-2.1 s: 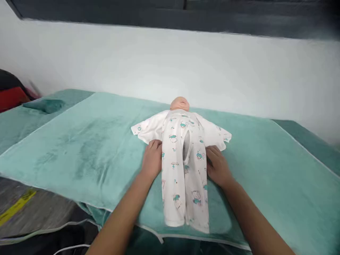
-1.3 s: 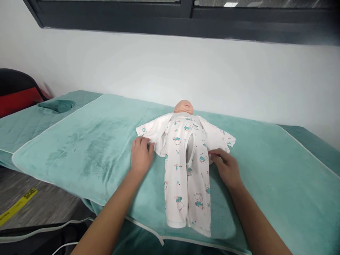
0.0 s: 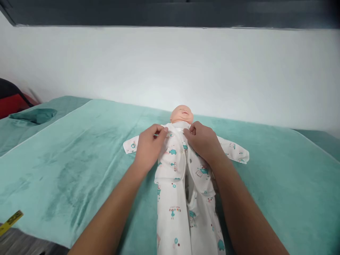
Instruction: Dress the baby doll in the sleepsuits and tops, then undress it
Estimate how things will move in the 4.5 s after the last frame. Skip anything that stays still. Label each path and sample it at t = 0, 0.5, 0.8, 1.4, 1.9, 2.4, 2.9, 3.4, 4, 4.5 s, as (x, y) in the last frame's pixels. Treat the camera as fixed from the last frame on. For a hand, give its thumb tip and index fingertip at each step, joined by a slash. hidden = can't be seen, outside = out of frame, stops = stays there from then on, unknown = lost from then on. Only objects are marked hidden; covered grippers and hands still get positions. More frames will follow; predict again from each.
left hand: (168, 133)/(169, 139) (180, 123)/(184, 122) (182, 123)/(183, 127) (183, 122)/(182, 123) (184, 123)/(183, 125) (185, 124)/(187, 128) (179, 127)/(185, 121) (178, 125)/(184, 125) (182, 127)/(186, 129) (183, 129)/(187, 132)
right hand: (187, 131)/(193, 136) (190, 125)/(189, 127) (192, 121)/(190, 123) (189, 123)/(188, 123) (186, 126)/(185, 125) (188, 127)/(183, 127) (186, 129)/(186, 123) (191, 123)/(195, 123) (188, 127)/(195, 124) (186, 128)/(194, 125)

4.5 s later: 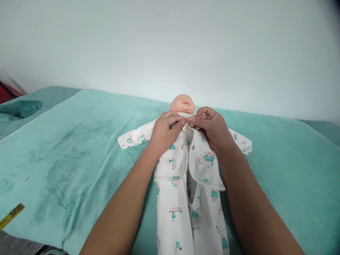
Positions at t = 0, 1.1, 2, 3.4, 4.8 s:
left hand: (184, 121)/(189, 125) (185, 121)/(187, 127) (184, 123)/(187, 126) (186, 132)/(184, 134) (190, 133)/(185, 132)
right hand: (188, 120)/(197, 117) (189, 118)/(197, 117) (188, 118)/(194, 116) (193, 131)/(192, 132) (190, 136)/(189, 131)

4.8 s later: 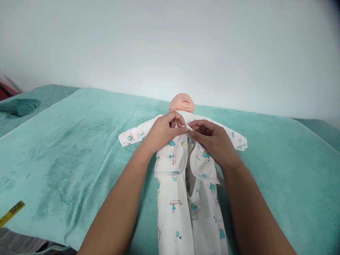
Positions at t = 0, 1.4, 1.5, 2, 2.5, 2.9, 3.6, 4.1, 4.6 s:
left hand: (188, 129)/(184, 128) (183, 128)/(186, 127) (183, 129)/(187, 127) (182, 127)/(185, 127) (184, 131)/(186, 126) (182, 131)/(187, 128) (187, 145)/(186, 150) (187, 147)/(183, 150) (190, 148)/(188, 147)
right hand: (189, 132)/(187, 128) (190, 135)/(192, 130) (190, 135)/(192, 130) (190, 135)/(191, 129) (188, 136)/(191, 130) (190, 133)/(191, 128) (191, 155)/(200, 163) (195, 160)/(195, 159) (197, 150)/(202, 157)

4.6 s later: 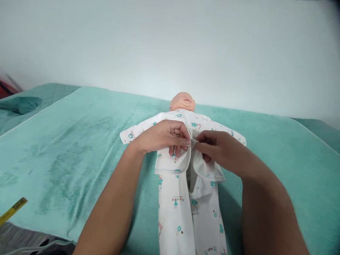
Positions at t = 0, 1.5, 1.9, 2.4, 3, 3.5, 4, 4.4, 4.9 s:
left hand: (190, 144)/(188, 143) (193, 141)/(192, 141) (194, 138)/(192, 139) (194, 139)/(192, 136) (191, 141)/(187, 140) (187, 144)/(185, 138) (181, 144)/(182, 137) (180, 145)/(182, 139) (192, 145)/(189, 138)
right hand: (197, 147)/(202, 153) (191, 138)/(196, 147) (191, 137)/(198, 146) (192, 142)/(194, 140) (192, 147)/(192, 140) (190, 148)/(192, 141) stops

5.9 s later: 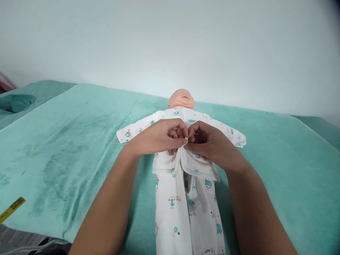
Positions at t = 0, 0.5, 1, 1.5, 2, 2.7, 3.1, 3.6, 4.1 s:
left hand: (183, 143)/(186, 141) (179, 146)/(185, 139) (181, 141)/(183, 134) (189, 141)/(185, 136) (190, 135)/(185, 136) (156, 179)/(174, 173) (167, 181)/(179, 169) (157, 172)/(168, 161) (129, 141)/(122, 126)
right hand: (188, 146)/(192, 140) (187, 146)/(191, 140) (184, 143)/(190, 142) (186, 143)/(191, 141) (188, 137)/(192, 143) (213, 173)/(211, 170) (209, 179)/(202, 177) (210, 183)/(204, 186) (229, 144)/(233, 134)

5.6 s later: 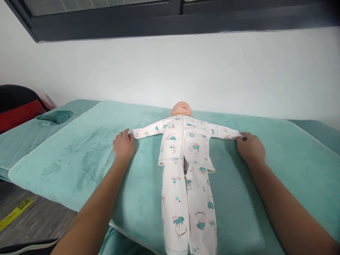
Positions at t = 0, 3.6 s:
right hand: (238, 136)/(239, 134) outside/(212, 237)

